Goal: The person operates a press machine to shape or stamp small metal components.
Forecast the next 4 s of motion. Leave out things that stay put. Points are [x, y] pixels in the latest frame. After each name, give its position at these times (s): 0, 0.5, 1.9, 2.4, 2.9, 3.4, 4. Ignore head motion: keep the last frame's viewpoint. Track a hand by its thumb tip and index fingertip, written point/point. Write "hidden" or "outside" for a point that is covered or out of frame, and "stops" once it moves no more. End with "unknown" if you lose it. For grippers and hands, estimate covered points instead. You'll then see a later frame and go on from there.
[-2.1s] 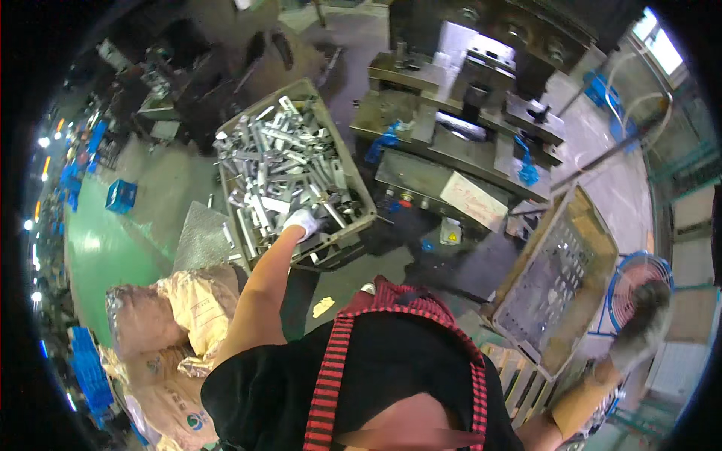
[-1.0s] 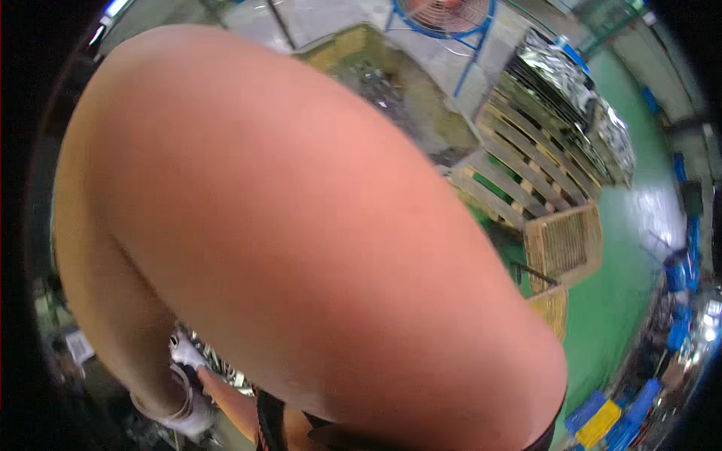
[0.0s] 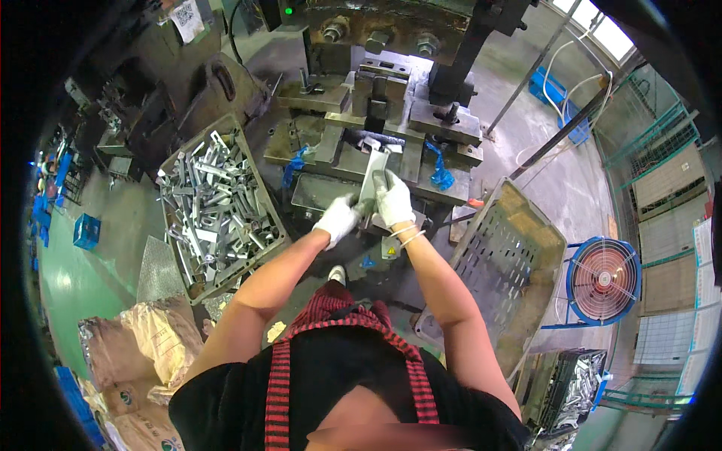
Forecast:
silver metal bracket: [373, 177] [339, 126] [367, 89] [366, 94] [373, 102] [377, 99] hidden
silver metal bracket: hidden hidden hidden hidden hidden [296, 115] [366, 93]
left hand: [369, 204]/[363, 202] [336, 153]/[341, 151] [285, 202]/[291, 196] [240, 214]/[251, 208] [230, 205]/[234, 204] [302, 134]/[306, 134] [371, 135]/[369, 123]
right hand: [374, 175]/[381, 171] [436, 247]/[444, 251] [376, 116]/[380, 115] [381, 119]/[382, 117] [390, 125]/[397, 122] [380, 126]/[388, 126] [416, 150]/[422, 150]

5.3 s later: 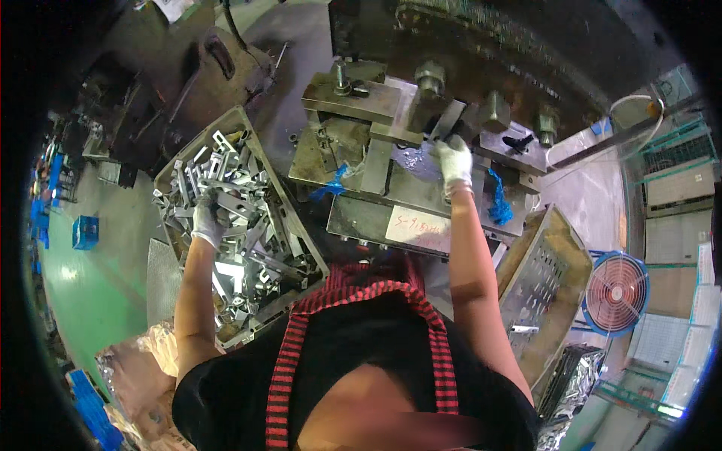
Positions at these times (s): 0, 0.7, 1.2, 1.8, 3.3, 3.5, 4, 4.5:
silver metal bracket: [446, 123] [509, 260] [528, 333] stops
silver metal bracket: [231, 203] [457, 127] [453, 119] [446, 115] [452, 124] [520, 163] [542, 247] [549, 318]
silver metal bracket: hidden hidden hidden hidden [333, 156] [414, 138] [450, 122] [447, 121]
left hand: [209, 187]/[216, 186] [452, 120]/[446, 121] [432, 144]/[427, 126] [347, 190]/[351, 179] [328, 162]/[341, 150] [410, 161]/[406, 127] [448, 134]/[446, 130] [428, 150]/[428, 141]
right hand: [433, 136]/[437, 135] [549, 239]/[540, 228] [435, 126]/[441, 130] [436, 131]/[438, 129] [429, 139]/[437, 141] [495, 167]/[492, 167] [489, 187]/[494, 180] [435, 138]/[439, 134]

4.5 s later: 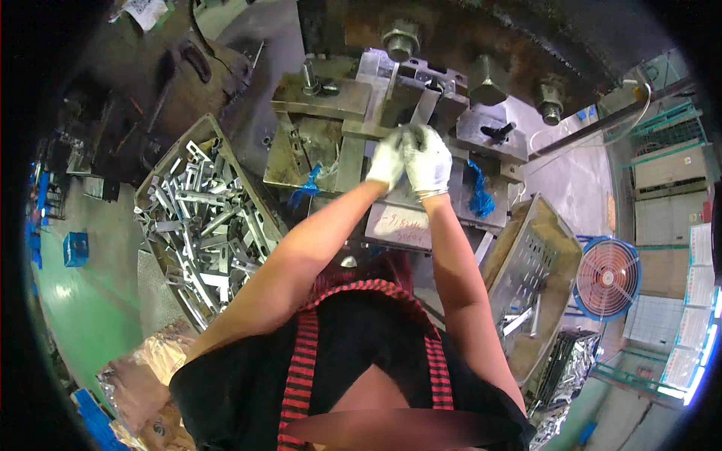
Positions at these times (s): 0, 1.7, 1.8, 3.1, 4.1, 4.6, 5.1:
silver metal bracket: [422, 114] [500, 148] [515, 162] hidden hidden hidden hidden
silver metal bracket: hidden [324, 161] [336, 156] [429, 112] [506, 152] hidden hidden
silver metal bracket: hidden hidden hidden hidden [296, 165] [440, 190] [433, 145]
left hand: [404, 145]/[403, 136] [328, 176]/[328, 172] [339, 172]/[340, 168] [273, 233]/[273, 239] [307, 183]/[310, 184] [410, 179]/[414, 170] [433, 147]/[426, 138]
right hand: [409, 134]/[413, 129] [484, 149]/[479, 157] [501, 164]/[493, 170] [413, 120]/[424, 120] [488, 151]/[482, 157] [484, 217]/[500, 199] [426, 179]/[424, 174]

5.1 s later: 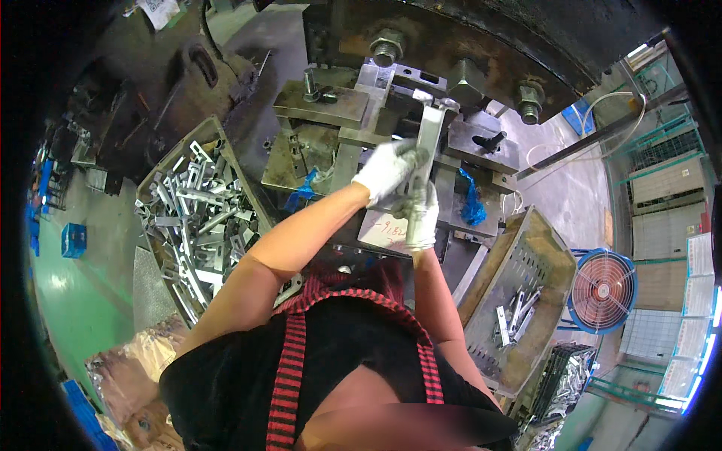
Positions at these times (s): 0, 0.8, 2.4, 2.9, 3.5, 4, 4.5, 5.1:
silver metal bracket: [425, 152] [419, 115] [528, 218] hidden hidden hidden hidden hidden
silver metal bracket: hidden hidden hidden hidden hidden [188, 214] [360, 144] [412, 127]
left hand: [424, 153]/[418, 145] [310, 242]/[313, 235] [412, 142]/[413, 144] [342, 202]/[339, 185] [240, 251]/[243, 242] [202, 215]/[208, 215] [362, 162]/[362, 157] [396, 162]/[388, 144]
right hand: [417, 186]/[416, 181] [403, 130]/[409, 130] [505, 207]/[503, 205] [410, 154]/[415, 149] [403, 132]/[407, 131] [403, 135]/[412, 134] [399, 144]/[411, 141] [510, 222]/[507, 215]

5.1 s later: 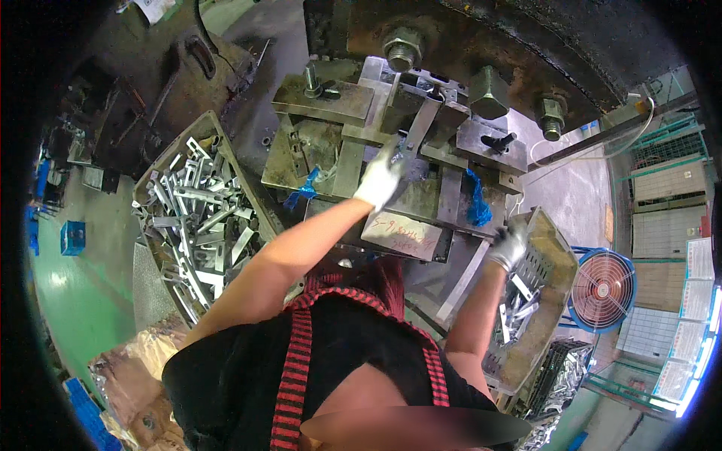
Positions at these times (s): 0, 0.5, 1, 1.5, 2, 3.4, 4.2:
silver metal bracket: [420, 127] [437, 117] [437, 116] [437, 114] [508, 169] [557, 284] [557, 284]
silver metal bracket: hidden hidden hidden [213, 214] [386, 141] [406, 111] [424, 127]
left hand: [401, 161]/[393, 142] [207, 239]/[203, 233] [215, 239]/[214, 234] [221, 207]/[226, 216] [379, 157]/[376, 151] [229, 230]/[223, 222] [361, 160]/[362, 155]
right hand: [515, 224]/[512, 216] [411, 127]/[416, 128] [415, 129]/[424, 131] [426, 135]/[434, 128] [492, 172]/[488, 168] [395, 128]/[402, 133] [411, 144]/[416, 140]

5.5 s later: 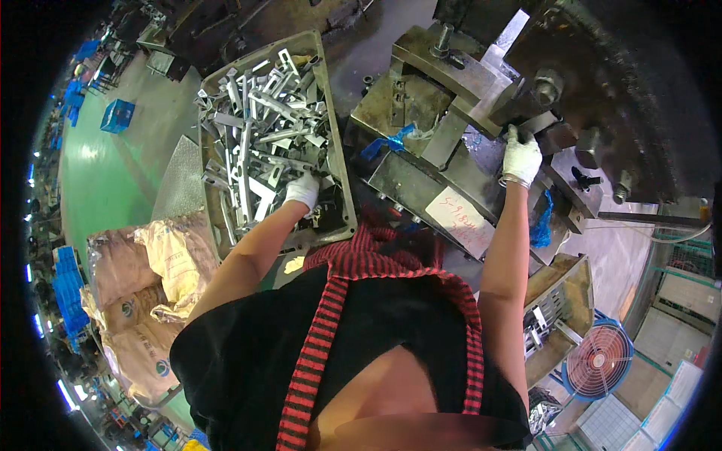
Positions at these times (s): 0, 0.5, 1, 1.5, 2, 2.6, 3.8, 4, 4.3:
silver metal bracket: [534, 126] [524, 124] [576, 272] hidden hidden hidden hidden hidden hidden
silver metal bracket: hidden [293, 132] [534, 126] [524, 127] [525, 121] [528, 124] hidden hidden hidden
silver metal bracket: hidden hidden hidden hidden hidden [260, 114] [527, 130] [531, 125] [533, 123]
left hand: [309, 190]/[309, 187] [296, 129]/[303, 125] [531, 132]/[523, 123] [392, 164]/[397, 142] [269, 174]/[263, 165] [279, 134]/[275, 127] [511, 140]/[515, 140] [511, 140]/[515, 139] [492, 172]/[483, 163]
right hand: [512, 125]/[520, 131] [498, 128]/[508, 130] [575, 253]/[570, 244] [508, 138]/[512, 138] [506, 124]/[511, 130] [503, 121]/[502, 126] [510, 156]/[516, 155] [512, 137]/[517, 139] [513, 128]/[517, 132]

